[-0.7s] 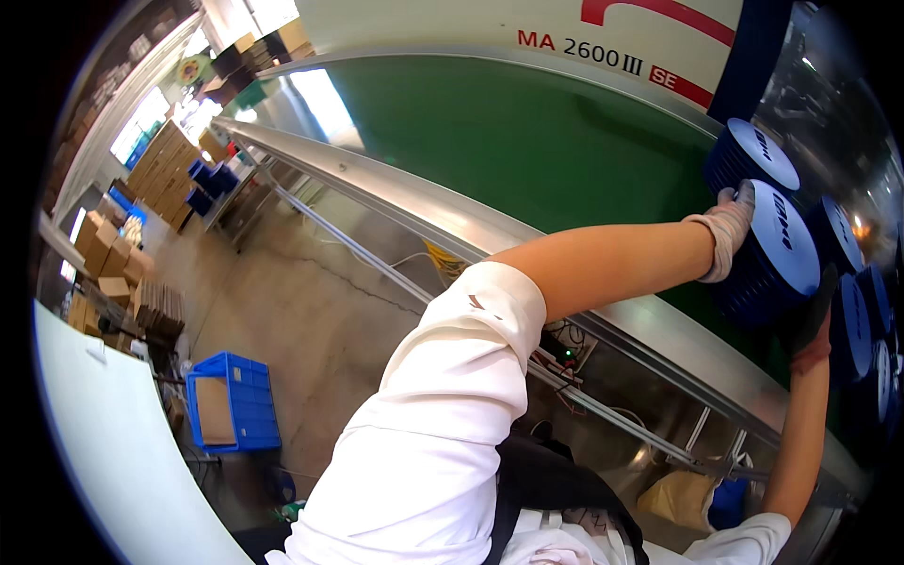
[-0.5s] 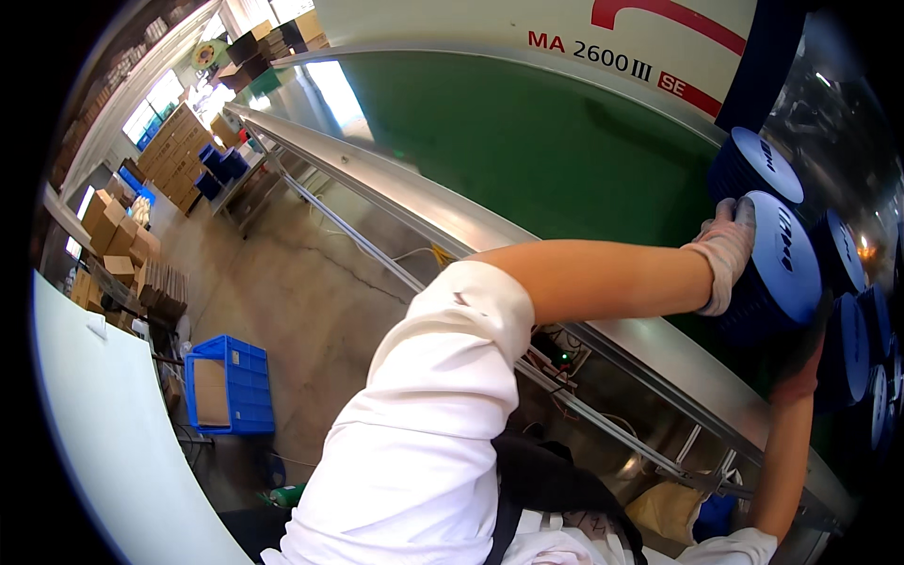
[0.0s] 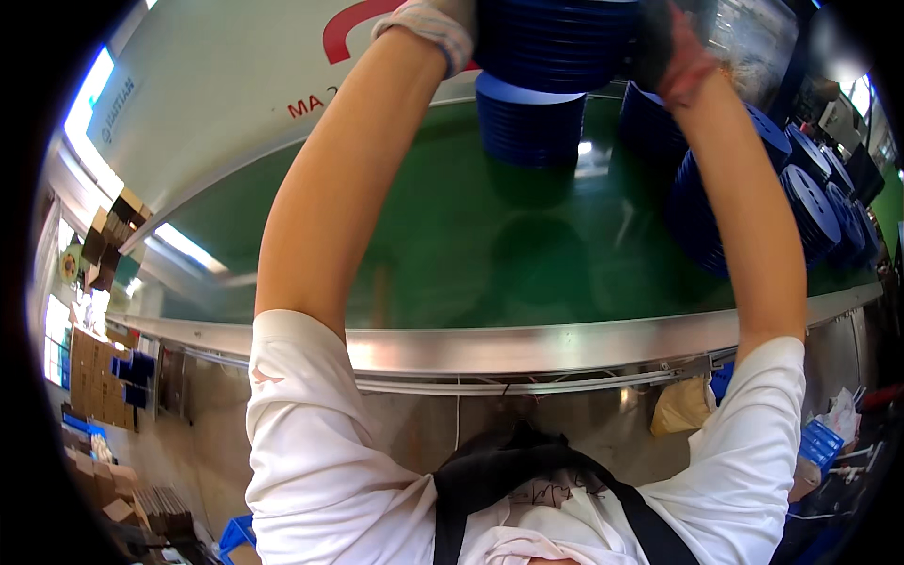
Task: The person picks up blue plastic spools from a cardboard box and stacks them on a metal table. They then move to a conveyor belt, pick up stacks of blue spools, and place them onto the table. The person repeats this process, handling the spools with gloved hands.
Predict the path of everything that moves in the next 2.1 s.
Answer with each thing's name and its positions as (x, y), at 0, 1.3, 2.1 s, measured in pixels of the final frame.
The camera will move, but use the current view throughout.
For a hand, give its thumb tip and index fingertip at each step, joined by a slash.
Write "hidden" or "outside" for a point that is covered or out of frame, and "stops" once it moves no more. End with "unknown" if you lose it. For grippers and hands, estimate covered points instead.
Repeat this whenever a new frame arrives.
stack of blue plastic spools: (554, 38) (279, 73) (189, 485)
stack of blue plastic spools: (530, 123) (308, 213) (231, 509)
left hand: outside (200, 165)/(259, 126) (194, 518)/(195, 503)
right hand: outside (393, 58)/(367, 96) (193, 457)/(201, 467)

